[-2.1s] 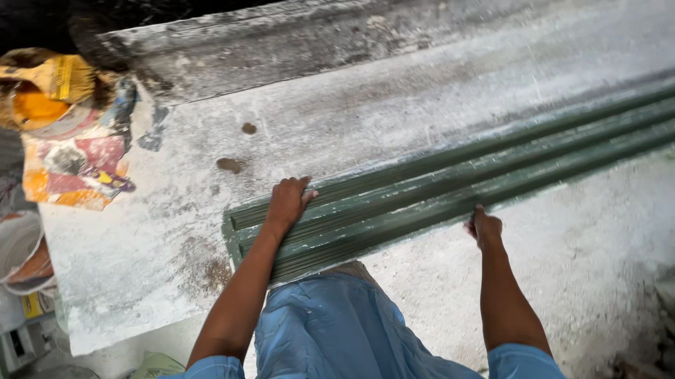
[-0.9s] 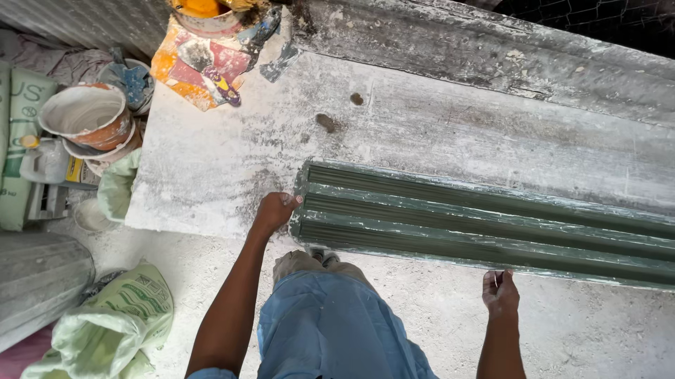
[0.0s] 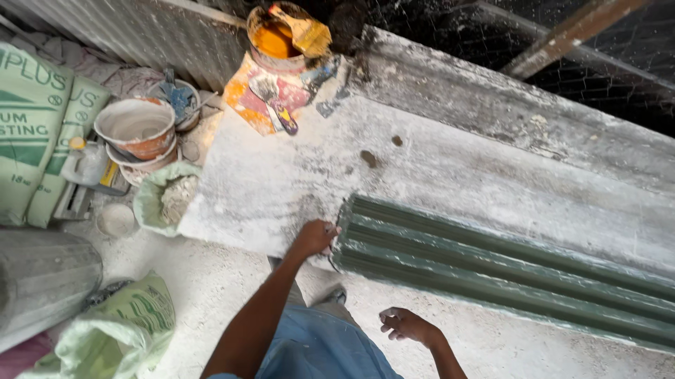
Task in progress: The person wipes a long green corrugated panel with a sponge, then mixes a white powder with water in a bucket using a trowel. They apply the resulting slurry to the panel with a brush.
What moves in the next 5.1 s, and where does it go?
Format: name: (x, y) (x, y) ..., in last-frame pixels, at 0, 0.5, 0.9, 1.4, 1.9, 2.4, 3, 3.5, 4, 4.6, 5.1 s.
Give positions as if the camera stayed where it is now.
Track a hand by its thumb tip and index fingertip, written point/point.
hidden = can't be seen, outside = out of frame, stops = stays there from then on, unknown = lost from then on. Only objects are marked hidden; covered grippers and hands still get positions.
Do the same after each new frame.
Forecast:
long green corrugated panel: (506, 272) (299, 183) stops
orange plastic bucket: (136, 127) (136, 127) (136, 127) (110, 125) (184, 131) (258, 176) (245, 177) (223, 178) stops
small black rectangular container: hidden (149, 149) (149, 149) (137, 143) (214, 148) (275, 185) (264, 179) (279, 195) (282, 194) (284, 203) (288, 179)
left hand: (337, 227)/(329, 236) (219, 155)/(218, 149) (142, 161)/(152, 165) (113, 141)/(109, 147) (167, 173)/(166, 178) (269, 225)/(257, 227) (246, 230)/(224, 225) (217, 183)/(209, 160) (213, 156)/(226, 149) (234, 166)/(230, 161) (244, 184)/(217, 155)
right hand: (383, 314)/(381, 315) (301, 196)/(302, 202) (188, 149)/(184, 135) (233, 171)/(233, 164) (230, 105)/(225, 100) (268, 205)/(283, 196) (248, 188)/(257, 174) (259, 182)/(260, 163) (271, 166)/(273, 166) (261, 171)/(257, 173) (280, 164)/(262, 188)

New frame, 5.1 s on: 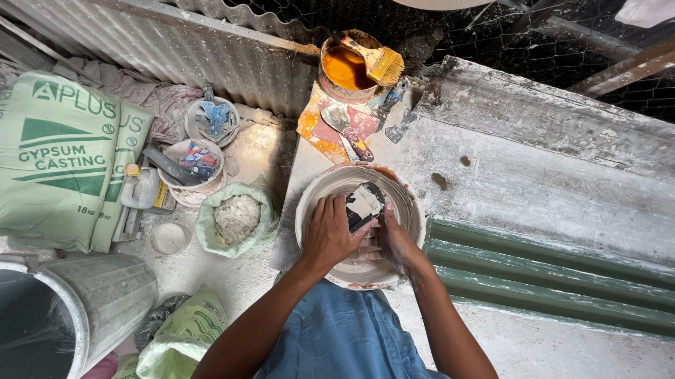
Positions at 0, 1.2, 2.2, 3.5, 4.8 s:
orange plastic bucket: (360, 225) (360, 225) (359, 222) (374, 230) (357, 228)
small black rectangular container: (363, 206) (363, 204) (264, 213) (370, 138) hidden
left hand: (373, 228)/(345, 199) (362, 216)/(357, 204) (256, 211)/(246, 206) (342, 121)/(345, 128) (308, 217)/(326, 212)
right hand: (393, 206)/(365, 223) (366, 234)/(379, 192) (376, 212)/(381, 189) (421, 239)/(422, 234) (393, 205)/(365, 200)

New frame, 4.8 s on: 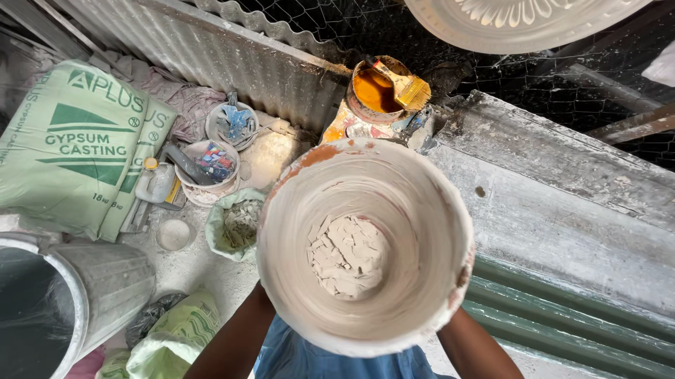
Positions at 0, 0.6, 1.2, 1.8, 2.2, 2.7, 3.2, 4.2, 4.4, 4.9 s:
orange plastic bucket: (365, 244) (331, 232) (336, 229) (326, 224) (346, 220) (334, 233) (340, 235) (337, 234) (357, 230) (339, 204)
left hand: (318, 226)/(335, 224) (260, 205)/(278, 195) (290, 244)/(286, 223) (260, 173)/(258, 162) (328, 210)/(322, 180) (281, 226)/(267, 222) (326, 208)/(316, 179) (287, 211)/(303, 209) (297, 222)/(312, 222) (308, 215)/(321, 214)
right hand: (404, 226)/(377, 218) (400, 218)/(388, 203) (379, 194)/(380, 178) (365, 250)/(382, 231) (375, 212)/(396, 194) (370, 205)/(381, 187) (382, 223)/(391, 204) (377, 247)/(368, 238) (390, 245)/(378, 234) (382, 204)/(368, 197)

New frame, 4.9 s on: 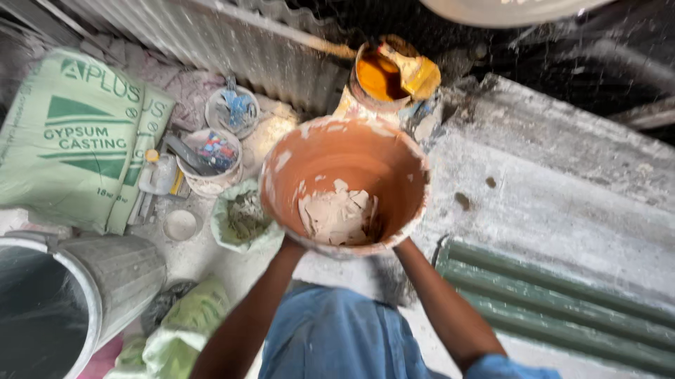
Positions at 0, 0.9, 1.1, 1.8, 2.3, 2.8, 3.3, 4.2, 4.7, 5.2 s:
orange plastic bucket: (344, 187) (364, 237) (353, 231) (206, 248) (209, 208) (205, 183) (251, 204) (438, 187) (396, 243) (386, 242)
left hand: (312, 200)/(325, 197) (313, 220)/(322, 215) (289, 217)/(299, 208) (126, 308)/(158, 288) (148, 265)/(116, 239) (228, 238)/(171, 204) (187, 231)/(186, 209) (315, 238)/(309, 229) (324, 172)/(323, 155) (391, 146)/(393, 126)
right hand: (389, 186)/(373, 178) (429, 233)/(412, 224) (422, 230)/(419, 209) (269, 193)/(253, 210) (284, 188)/(265, 190) (244, 171)/(212, 163) (331, 165)/(314, 150) (497, 233)/(485, 217) (446, 269)/(444, 251) (439, 266)/(442, 244)

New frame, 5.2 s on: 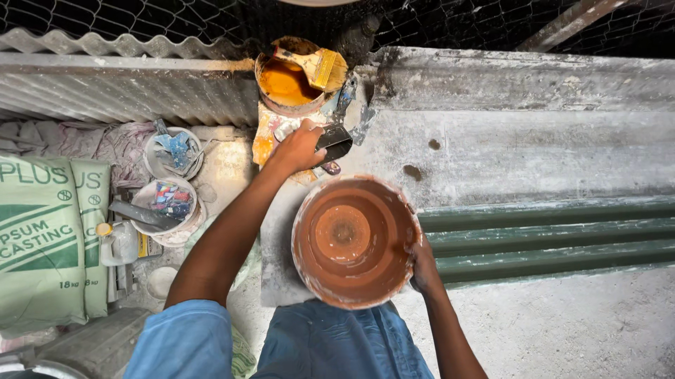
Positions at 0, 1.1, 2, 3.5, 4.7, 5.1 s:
orange plastic bucket: (355, 241) (327, 247) (324, 241) (296, 231) (296, 221) (311, 223)
wide yellow paintbrush: (315, 65) (283, 61) (254, 85) (311, 262) (313, 251) (315, 236)
left hand: (325, 151)/(322, 131) (287, 66)/(277, 65) (255, 86)/(239, 62) (311, 252)/(304, 248) (317, 245)/(307, 237) (321, 228)/(312, 225)
right hand: (410, 248)/(408, 225) (384, 235)/(385, 215) (374, 237)/(369, 240) (355, 249)/(343, 204) (360, 229)/(351, 190) (369, 220)/(351, 180)

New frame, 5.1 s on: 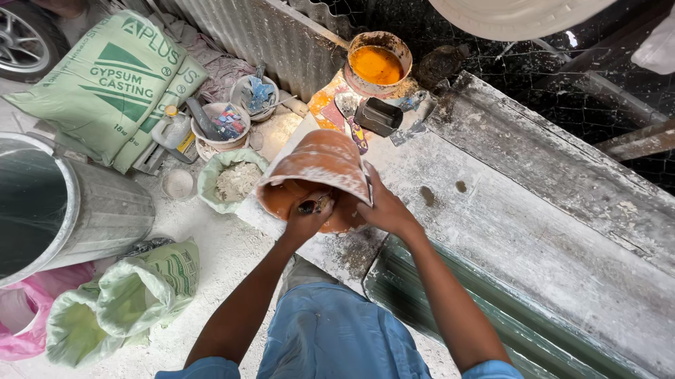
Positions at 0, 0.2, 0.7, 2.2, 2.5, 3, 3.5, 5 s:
orange plastic bucket: (316, 180) (307, 178) (304, 173) (304, 187) (294, 188) (298, 179) (292, 179) (289, 186)
wide yellow paintbrush: (314, 203) (302, 187) (295, 209) (320, 197) (330, 200) (280, 182) (286, 176) (300, 202)
left hand: (324, 200)/(318, 194) (307, 189)/(304, 185) (297, 202)/(299, 195) (318, 192)/(318, 190) (316, 190)/(315, 184) (281, 176)/(286, 163) (280, 179)/(279, 161) (286, 186)/(296, 173)
right hand: (364, 210)/(371, 170) (350, 215)/(362, 172) (342, 217)/(360, 183) (311, 143)/(305, 134) (294, 139)/(292, 129) (295, 129)/(295, 126) (302, 130)/(297, 121) (288, 131)/(285, 127)

